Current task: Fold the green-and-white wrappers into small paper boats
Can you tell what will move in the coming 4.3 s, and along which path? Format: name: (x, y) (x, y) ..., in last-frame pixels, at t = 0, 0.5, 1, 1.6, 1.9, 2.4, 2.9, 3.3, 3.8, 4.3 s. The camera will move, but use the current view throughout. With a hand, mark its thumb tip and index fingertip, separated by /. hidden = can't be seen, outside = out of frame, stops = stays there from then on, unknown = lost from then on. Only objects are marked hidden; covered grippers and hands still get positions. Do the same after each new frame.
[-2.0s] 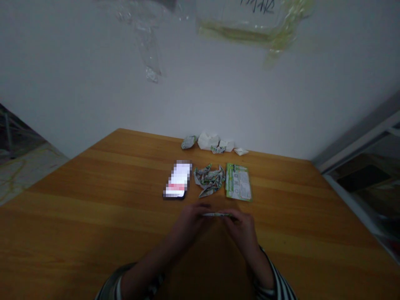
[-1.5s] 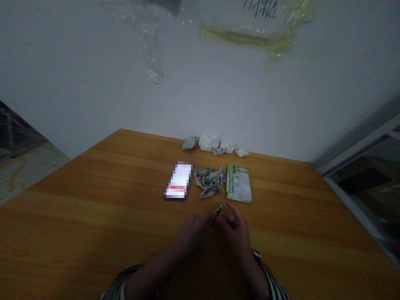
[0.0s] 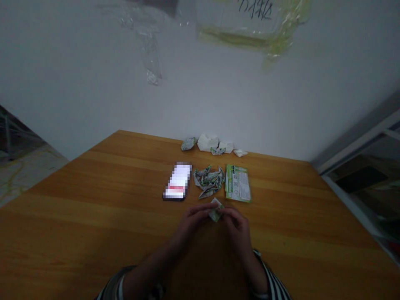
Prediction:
green-and-white wrapper folded into a boat: (216, 210) (216, 215) (217, 217) (218, 219) (217, 214) (216, 216) (213, 219) (211, 223) (220, 216) (215, 215)
left hand: (212, 212)/(216, 207) (215, 211)/(215, 207) (213, 210)/(216, 205) (218, 217)/(220, 209) (217, 213)/(220, 210) (221, 216)/(220, 214) (215, 211)/(219, 215) (213, 209)/(215, 218) (217, 210)/(223, 215) (210, 220)/(216, 216)
right hand: (224, 215)/(218, 215) (213, 221)/(218, 208) (214, 224)/(217, 206) (229, 219)/(222, 221) (219, 218)/(219, 207) (224, 216)/(220, 212) (219, 219)/(214, 213) (215, 216)/(211, 210) (227, 208)/(221, 204) (213, 222)/(212, 210)

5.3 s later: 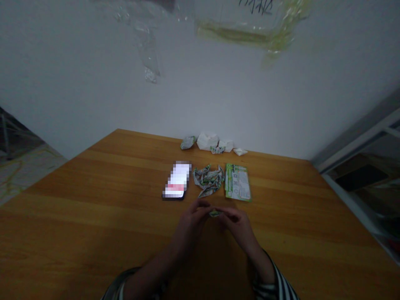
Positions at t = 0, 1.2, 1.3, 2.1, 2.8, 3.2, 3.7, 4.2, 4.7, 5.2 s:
green-and-white wrapper folded into a boat: (214, 213) (217, 215) (218, 214) (217, 212) (218, 211) (219, 211) (217, 213) (216, 213) (213, 223) (215, 212)
left hand: (209, 214)/(218, 211) (213, 219)/(215, 214) (212, 217)/(213, 214) (213, 207)/(216, 213) (211, 206)/(213, 219) (214, 206)/(215, 220) (214, 209)/(216, 220) (212, 211)/(211, 222) (215, 210)/(215, 221) (214, 215)/(216, 207)
right hand: (220, 214)/(215, 210) (225, 217)/(223, 215) (225, 216)/(225, 217) (224, 211)/(225, 216) (226, 209)/(226, 204) (226, 209)/(225, 204) (224, 211)/(222, 204) (223, 212)/(220, 206) (217, 217)/(215, 209) (217, 218)/(218, 208)

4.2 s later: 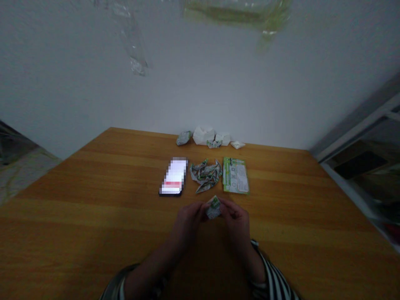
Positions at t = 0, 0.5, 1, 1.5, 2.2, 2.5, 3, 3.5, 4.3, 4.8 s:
green-and-white wrapper folded into a boat: (213, 208) (210, 218) (212, 207) (213, 208) (216, 214) (215, 214) (213, 212) (215, 212) (209, 208) (208, 212)
left hand: (209, 205)/(209, 217) (212, 205)/(213, 215) (211, 209)/(213, 202) (203, 212)/(212, 207) (219, 214)/(217, 222) (218, 211)/(214, 223) (216, 207)/(218, 209) (219, 216)/(222, 209) (207, 211)/(211, 209) (208, 218)/(210, 204)
right hand: (220, 206)/(217, 200) (214, 211)/(212, 204) (214, 212)/(215, 203) (222, 212)/(213, 206) (219, 205)/(216, 211) (218, 205)/(213, 211) (216, 208)/(208, 208) (216, 208)/(210, 201) (214, 209)/(213, 202) (212, 210)/(210, 212)

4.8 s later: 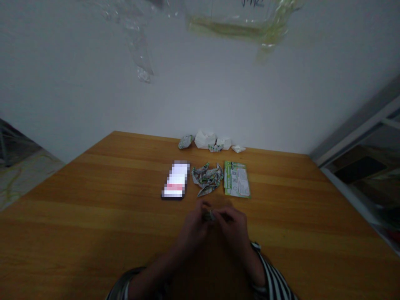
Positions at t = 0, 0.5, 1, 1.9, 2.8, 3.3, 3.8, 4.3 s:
green-and-white wrapper folded into a boat: (209, 216) (212, 214) (216, 213) (219, 212) (216, 210) stops
left hand: (210, 222)/(212, 207) (213, 214)/(218, 206) (214, 215)/(220, 207) (225, 226)/(210, 215) (215, 219)/(202, 218) (215, 219)/(203, 219) (218, 220)/(202, 219) (220, 222)/(204, 218)
right hand: (214, 214)/(212, 216) (216, 211)/(213, 212) (217, 210)/(216, 210) (232, 206)/(228, 210) (223, 214)/(222, 209) (223, 215)/(217, 209) (225, 213)/(221, 208) (225, 212)/(221, 214)

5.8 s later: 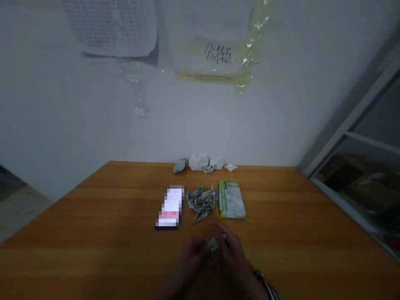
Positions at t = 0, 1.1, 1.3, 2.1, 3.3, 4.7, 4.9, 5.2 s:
green-and-white wrapper folded into a boat: (214, 244) (213, 221) (196, 211) stops
green-and-white printed wrapper sheet: (232, 199) (231, 198) (232, 199) (208, 245) (212, 232) (212, 232) (216, 238) (213, 233)
left hand: (216, 244)/(214, 252) (205, 241)/(213, 227) unknown
right hand: (220, 235)/(214, 224) (233, 214)/(225, 209) (238, 212)/(231, 206) (219, 244)/(215, 235) (223, 234)/(232, 248) (214, 236)/(215, 233) (211, 239)/(214, 245) (219, 235)/(211, 241)

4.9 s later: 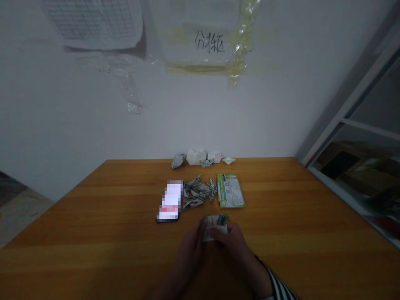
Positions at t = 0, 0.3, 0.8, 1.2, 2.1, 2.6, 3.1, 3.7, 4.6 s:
green-and-white printed wrapper sheet: (214, 227) (211, 223) (208, 223) (212, 224) (206, 225) (212, 227) stops
left hand: (207, 227)/(209, 223) (204, 222)/(207, 221) (212, 228)/(210, 226) (211, 232)/(211, 224) (203, 222)/(201, 227) (208, 231)/(212, 223) (210, 231)/(215, 228) (211, 233)/(215, 230) (206, 227)/(213, 232)
right hand: (210, 229)/(214, 234) (217, 225)/(210, 231) (218, 225)/(214, 224) (212, 231)/(215, 221) (220, 227)/(211, 221) (223, 229)/(215, 227) (222, 224)/(222, 232) stops

